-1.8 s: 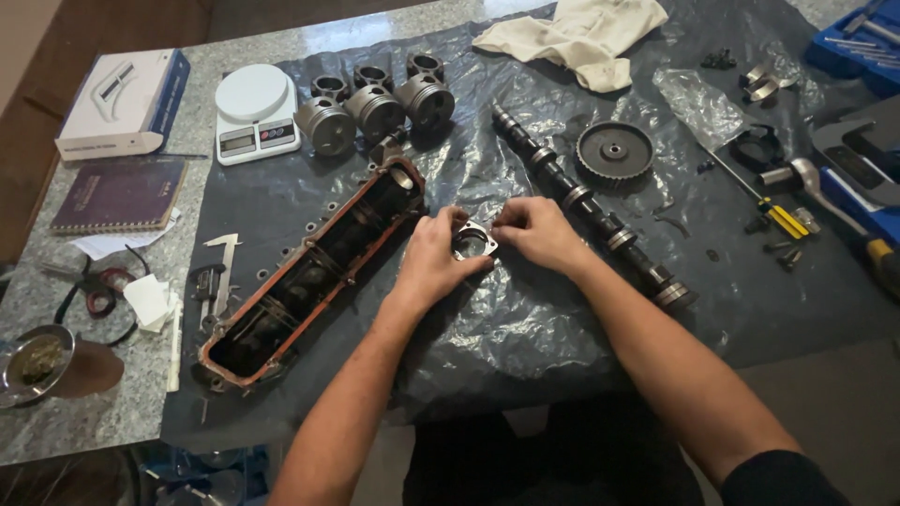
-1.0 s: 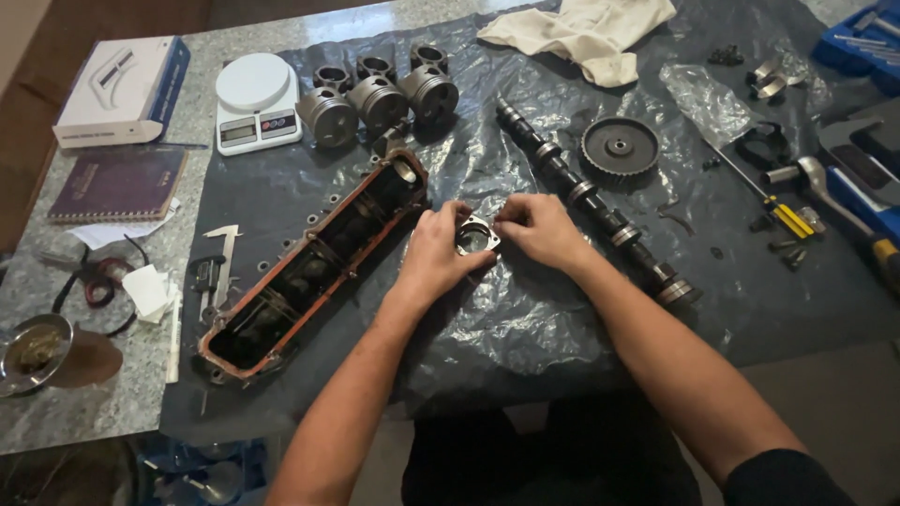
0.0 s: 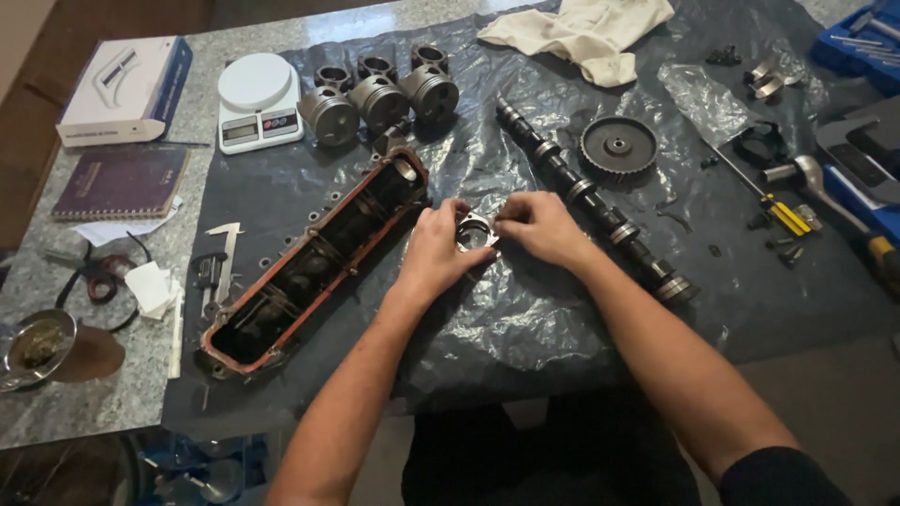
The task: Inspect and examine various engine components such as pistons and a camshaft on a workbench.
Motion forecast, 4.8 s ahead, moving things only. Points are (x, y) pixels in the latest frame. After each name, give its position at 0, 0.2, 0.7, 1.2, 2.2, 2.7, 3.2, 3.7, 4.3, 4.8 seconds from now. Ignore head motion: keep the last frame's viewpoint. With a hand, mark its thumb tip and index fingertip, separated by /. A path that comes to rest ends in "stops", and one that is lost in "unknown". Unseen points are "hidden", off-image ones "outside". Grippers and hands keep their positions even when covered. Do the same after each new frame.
small flat metal plate: (487, 225) (486, 225) (487, 224) (502, 204) (512, 198) (500, 210) (488, 226) stops
left hand: (492, 256)/(464, 212) (491, 255)/(464, 212) (491, 255)/(464, 210) (489, 263)/(476, 199) (483, 279)/(474, 187) (500, 280)/(469, 182) (494, 270)/(464, 180) (498, 272)/(461, 182) (497, 273)/(468, 201) (497, 273)/(468, 205)
right hand: (496, 227)/(498, 223) (496, 232)/(496, 227) (498, 223)/(501, 217) (506, 199)/(505, 195) (522, 184)/(523, 182) (505, 211)/(503, 198) (491, 226)/(485, 216) (489, 235)/(482, 228) (492, 229)/(490, 224) (489, 232)/(486, 221)

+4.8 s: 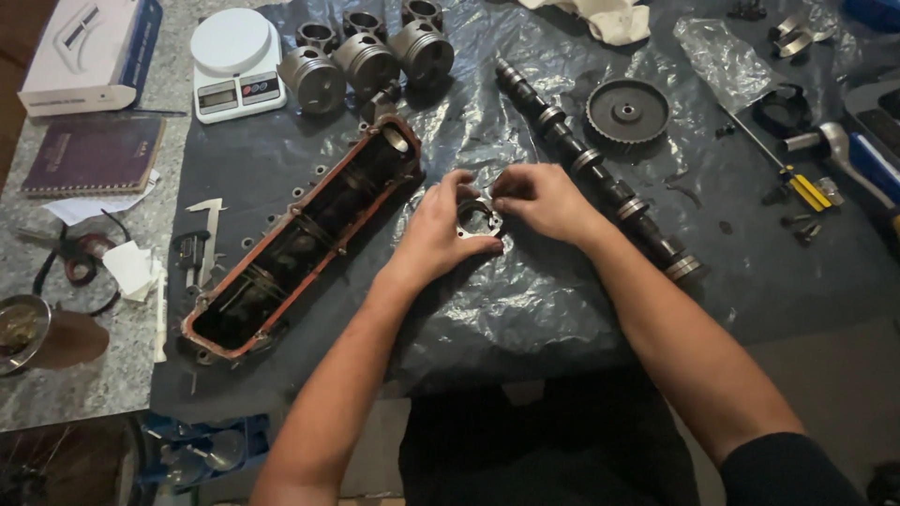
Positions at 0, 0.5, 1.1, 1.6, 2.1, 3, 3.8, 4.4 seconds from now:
left hand: (500, 253)/(471, 179) (501, 253)/(471, 187) (501, 254)/(470, 189) (501, 253)/(470, 189) (499, 254)/(469, 189) (497, 252)/(481, 204) (502, 248)/(484, 211) (500, 256)/(469, 191)
right hand: (492, 208)/(489, 196) (496, 210)/(490, 209) (493, 208)/(491, 203) (495, 206)/(496, 201) (499, 209)/(499, 202) (491, 209)/(485, 202) (493, 212)/(492, 207) (508, 192)/(504, 185)

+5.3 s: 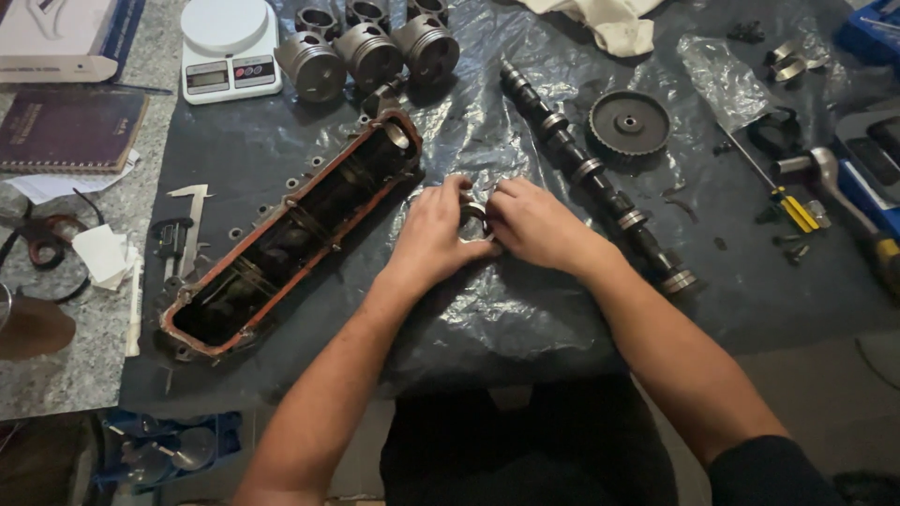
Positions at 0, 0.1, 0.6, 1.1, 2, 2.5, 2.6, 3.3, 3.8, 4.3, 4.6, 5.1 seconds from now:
small flat metal plate: hidden hidden hidden (520, 189) (517, 195) (514, 196) (513, 198) (487, 213) stops
left hand: (493, 252)/(468, 187) (493, 253)/(467, 186) (484, 242)/(466, 173) (485, 247)/(470, 196) (497, 254)/(468, 203) (493, 254)/(474, 189) (493, 257)/(473, 196) (493, 260)/(483, 205) (491, 257)/(480, 210) stops
right hand: (494, 232)/(499, 220) (494, 234)/(499, 219) (479, 230)/(489, 221) (527, 183)/(516, 176) (520, 229)/(525, 222) (524, 230)/(521, 216) (519, 228)/(517, 221) (488, 214)/(482, 202) (491, 214)/(484, 204) (495, 212)/(487, 205) (496, 215)/(487, 210) (495, 219)/(489, 211)

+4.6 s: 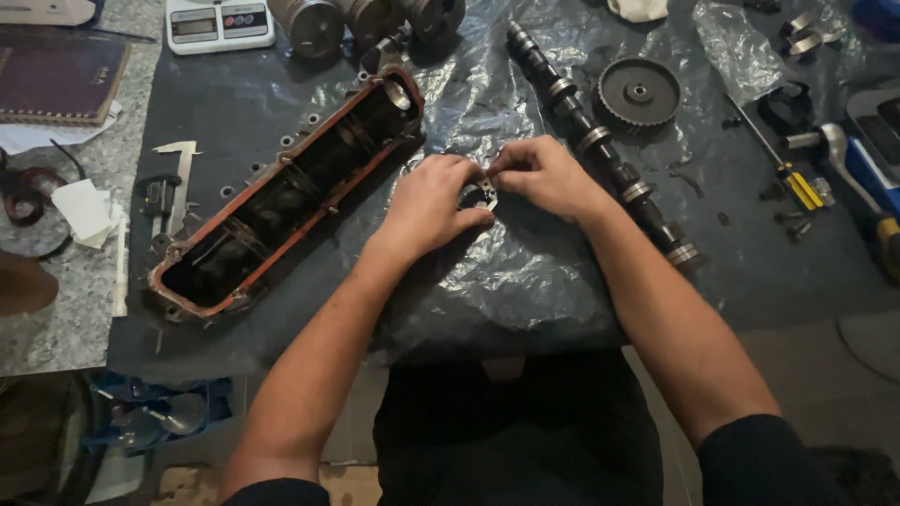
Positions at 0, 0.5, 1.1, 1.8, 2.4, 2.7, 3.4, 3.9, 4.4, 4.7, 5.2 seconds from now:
small flat metal plate: (487, 184) (486, 185) (490, 189) (491, 185) (491, 187) (492, 189) (494, 193) (495, 194) (513, 162) (514, 171) (519, 173)
right hand: (495, 180)/(485, 174) (493, 184)/(488, 176) (496, 187)/(490, 182) (497, 187)/(497, 179) (499, 187)/(499, 180) (500, 186)/(498, 181) (499, 195)/(495, 186) (500, 191)/(497, 182) (511, 164)/(507, 154) stops

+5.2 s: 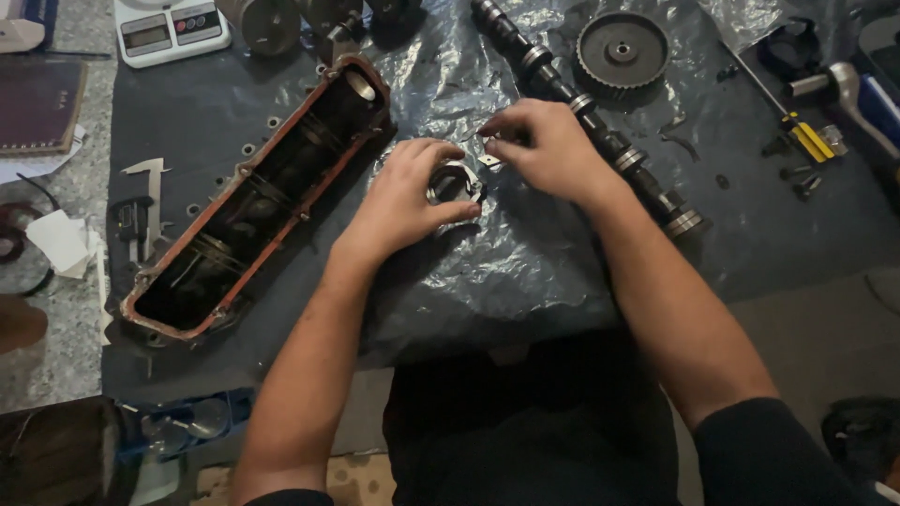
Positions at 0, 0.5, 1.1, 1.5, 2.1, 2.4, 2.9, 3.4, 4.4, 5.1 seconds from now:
small flat metal plate: (489, 156) (489, 155) (489, 155) (489, 155) (489, 155) (487, 155) (484, 157) (481, 158) (482, 143) (466, 170)
left hand: (477, 216)/(463, 157) (481, 208)/(467, 162) (482, 209)/(469, 168) (483, 211)/(468, 168) (481, 215)/(465, 167) (481, 212)/(464, 155) (473, 210)/(463, 130) (473, 206)/(448, 131) (475, 205)/(453, 148) (474, 214)/(463, 155)
right hand: (485, 147)/(481, 131) (513, 109)/(487, 109) (508, 137)/(485, 117) (520, 139)/(490, 114) (497, 127)/(484, 116) (490, 168)/(484, 157) (503, 163)/(494, 155) (483, 158)/(481, 154) (482, 144)/(480, 138) (470, 173)/(459, 164)

